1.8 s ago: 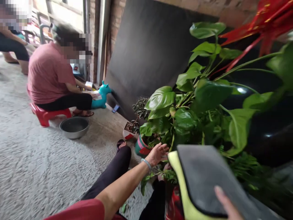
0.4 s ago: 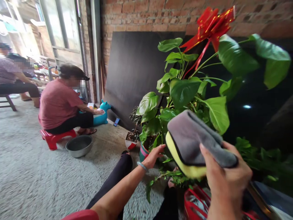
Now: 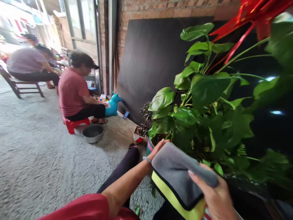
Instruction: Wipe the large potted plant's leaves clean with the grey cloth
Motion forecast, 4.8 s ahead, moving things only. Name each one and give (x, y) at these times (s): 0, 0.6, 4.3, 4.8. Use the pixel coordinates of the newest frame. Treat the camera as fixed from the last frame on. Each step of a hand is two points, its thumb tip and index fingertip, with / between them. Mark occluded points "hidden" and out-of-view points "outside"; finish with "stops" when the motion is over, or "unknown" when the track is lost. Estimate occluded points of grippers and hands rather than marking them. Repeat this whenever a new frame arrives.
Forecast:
grey and yellow cloth: (179, 178) (179, 164) (192, 136) (191, 138)
right hand: (190, 170)/(193, 165) (179, 159)/(183, 159) unknown

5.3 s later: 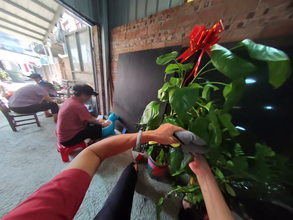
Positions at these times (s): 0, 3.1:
right hand: (188, 146)/(189, 145) (187, 154)/(182, 149)

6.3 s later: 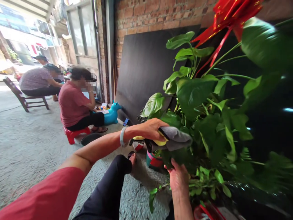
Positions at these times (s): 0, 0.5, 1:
grey and yellow cloth: (170, 139) (167, 134) (164, 129)

